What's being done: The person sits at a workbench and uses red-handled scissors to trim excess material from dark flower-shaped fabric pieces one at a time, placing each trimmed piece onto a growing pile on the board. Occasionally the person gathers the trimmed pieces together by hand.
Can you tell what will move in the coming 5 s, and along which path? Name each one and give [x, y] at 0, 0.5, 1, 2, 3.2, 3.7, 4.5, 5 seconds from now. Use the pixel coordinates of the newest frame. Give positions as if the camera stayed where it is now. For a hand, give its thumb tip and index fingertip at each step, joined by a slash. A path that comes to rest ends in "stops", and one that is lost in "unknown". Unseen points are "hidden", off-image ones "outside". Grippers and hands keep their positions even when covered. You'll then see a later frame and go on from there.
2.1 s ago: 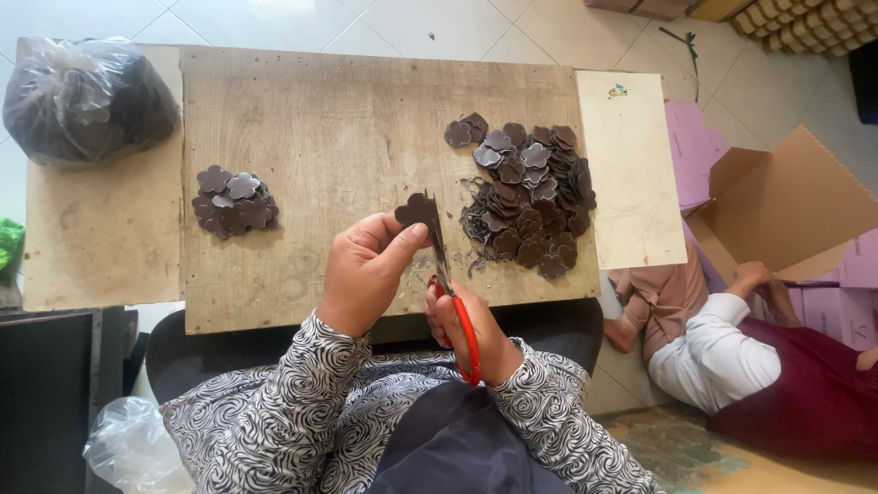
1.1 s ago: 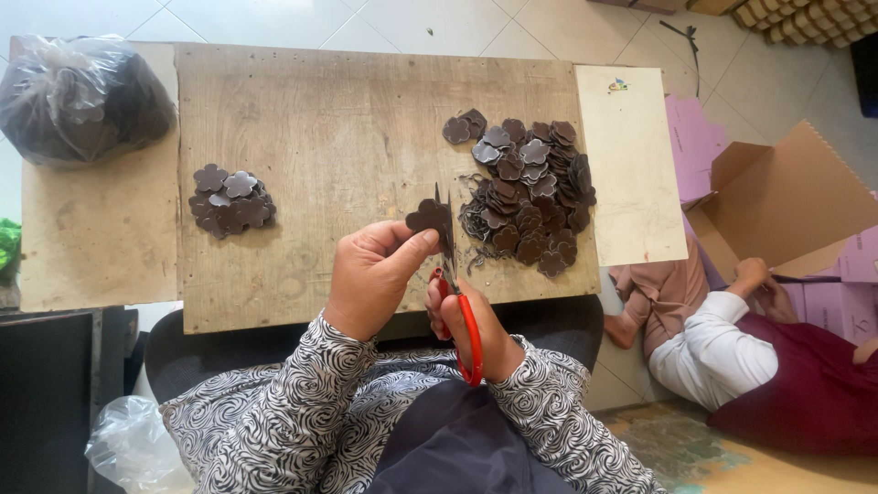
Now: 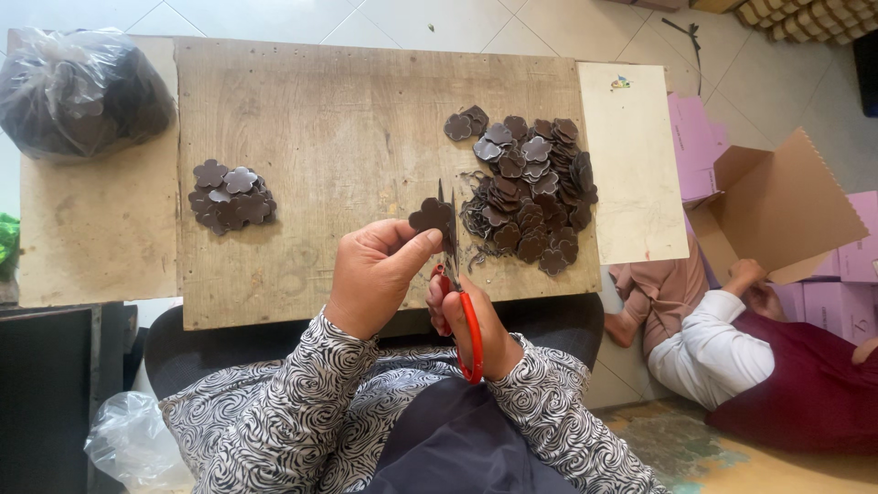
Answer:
red-handled scissors: [453, 279] [447, 293] [482, 307] [474, 302] [470, 301] [472, 303] [464, 297] [460, 295]
dark brown flower-shaped fabric piece: [431, 218] [425, 232] [458, 241] [455, 241] [452, 246] [458, 254] [448, 250] [442, 251]
left hand: [429, 242]/[434, 250] [426, 248]/[433, 250] [452, 254]/[458, 256] [452, 256]/[455, 261] [449, 256]/[449, 252] [454, 264]/[454, 262] [446, 261]/[448, 258] [440, 260]/[442, 261]
right hand: [451, 301]/[432, 307] [451, 307]/[435, 318] [485, 321]/[468, 333] [480, 321]/[458, 326] [482, 322]/[456, 330] [483, 330]/[445, 317] [475, 327]/[437, 308] [473, 323]/[437, 313]

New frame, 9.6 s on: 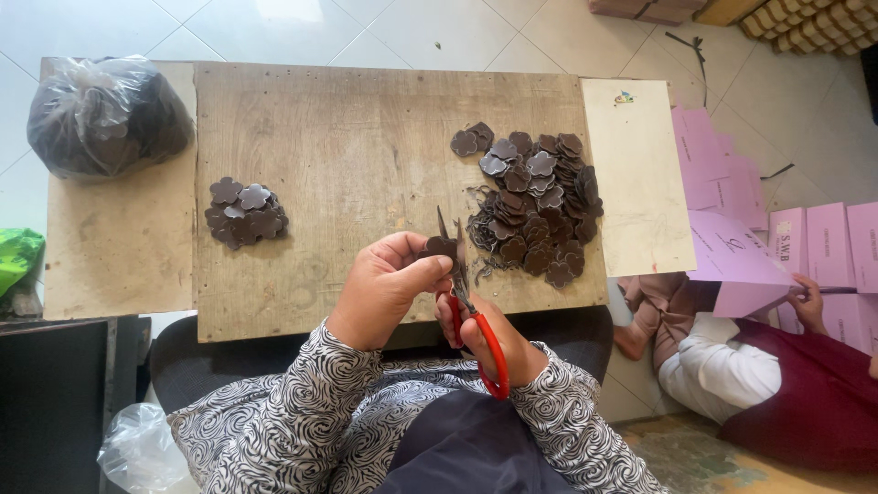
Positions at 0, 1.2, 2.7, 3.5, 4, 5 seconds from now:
left hand: [441, 261]/[441, 256] [444, 258]/[439, 257] [438, 255]/[438, 255] [434, 248]/[435, 248] [432, 240]/[432, 241] [437, 236]/[440, 236]
right hand: [473, 324]/[442, 321] [460, 313]/[431, 303] [470, 319]/[431, 311] [457, 306]/[438, 317] [459, 306]/[443, 319] [474, 309]/[464, 330]

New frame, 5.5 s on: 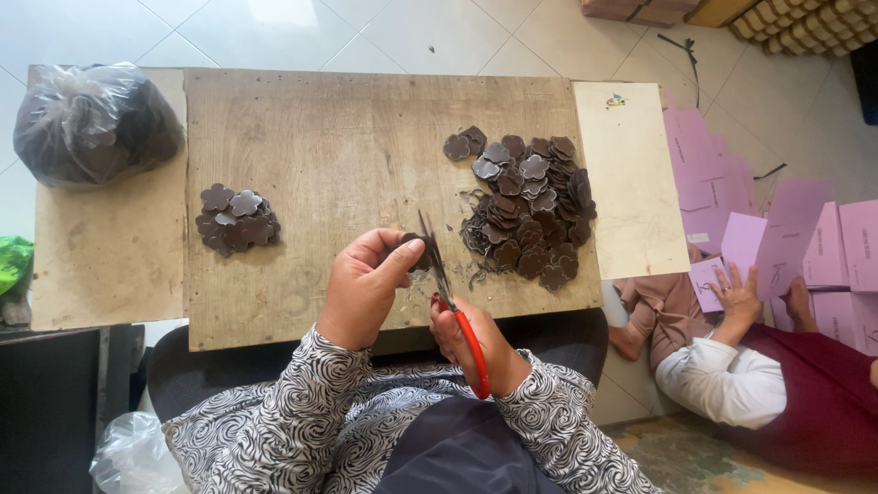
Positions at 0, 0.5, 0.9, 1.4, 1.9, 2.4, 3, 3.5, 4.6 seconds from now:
left hand: [414, 246]/[417, 244] [429, 252]/[433, 248] [430, 250]/[436, 249] [425, 250]/[431, 251] [423, 255]/[427, 252] [425, 262]/[430, 265] [422, 259]/[429, 262] [412, 254]/[421, 259] [418, 259]/[424, 263]

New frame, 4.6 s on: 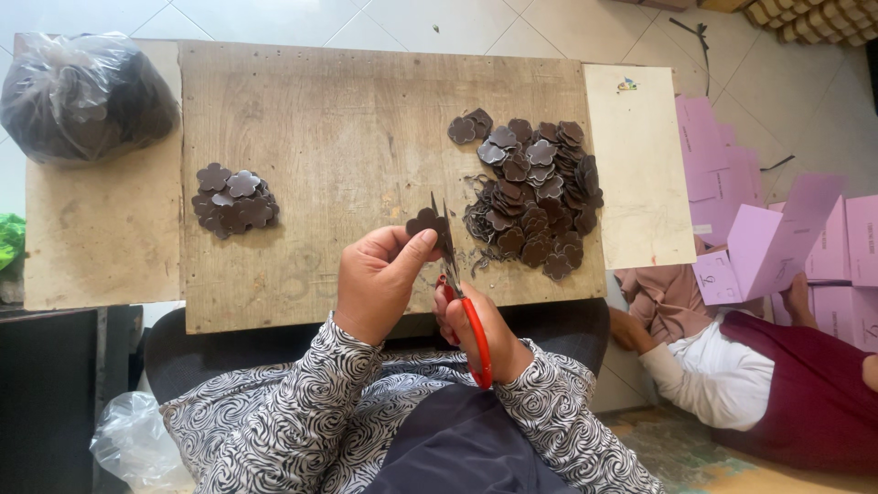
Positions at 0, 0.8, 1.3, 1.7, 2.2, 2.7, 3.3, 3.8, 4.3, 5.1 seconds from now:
red-handled scissors: [453, 285] [452, 291] [448, 292] [449, 292] [447, 296] [443, 299] [436, 306] stops
dark brown flower-shaped fabric piece: [427, 228] [427, 234] [421, 234] [426, 236] [425, 243] [421, 246] [412, 256] [413, 256] [420, 264] [417, 265]
left hand: [428, 237]/[433, 242] [428, 243]/[430, 249] [423, 246]/[427, 246] [425, 251]/[428, 255] [424, 260]/[418, 270] [421, 262]/[422, 270] [415, 265]/[416, 266] [412, 267]/[413, 265] [421, 273]/[421, 271] [417, 272]/[419, 272]
right hand: [455, 304]/[441, 314] [451, 314]/[434, 312] [453, 311]/[439, 322] [454, 309]/[436, 323] [453, 316]/[433, 324] [448, 319]/[435, 329] [440, 329]/[425, 329] [441, 328]/[429, 334] [444, 336]/[419, 328] [449, 338]/[429, 334]

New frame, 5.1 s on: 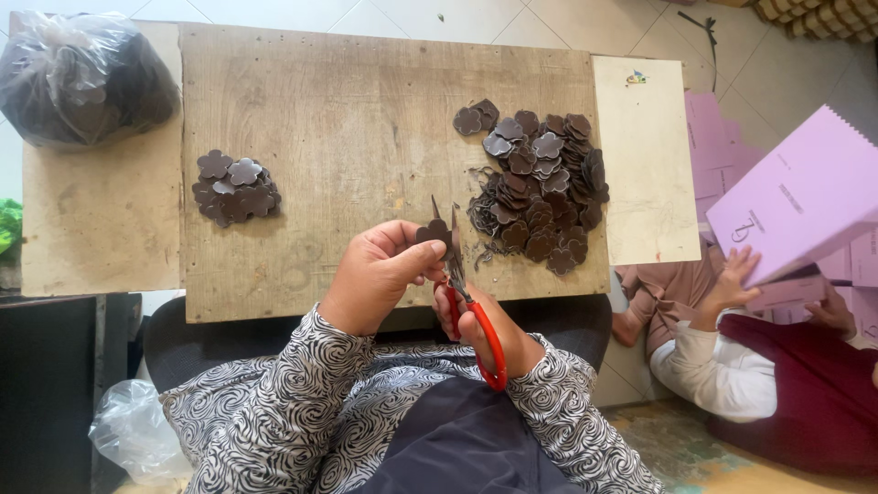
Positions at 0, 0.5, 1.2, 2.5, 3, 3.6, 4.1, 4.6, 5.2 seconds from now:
red-handled scissors: [457, 287] [457, 286] [458, 287] [454, 282] [453, 283] [451, 283] [452, 280] [513, 246] [522, 239]
dark brown flower-shaped fabric piece: [434, 237] [438, 244] [442, 253] [441, 247] [432, 248] [427, 243] [421, 230] [395, 228] hidden
left hand: [434, 246]/[435, 246] [438, 253]/[440, 249] [439, 254]/[440, 250] [437, 250]/[432, 248] [430, 245]/[429, 246] [423, 239]/[422, 238] [417, 228]/[415, 225] [394, 222]/[399, 215] [406, 275]/[339, 213]
right hand: [472, 318]/[443, 315] [471, 322]/[431, 304] [473, 317]/[428, 305] [457, 298]/[440, 309] [456, 300]/[443, 313] [453, 299]/[442, 314] [454, 294]/[447, 313] [493, 253]/[487, 275] [499, 246]/[500, 264]

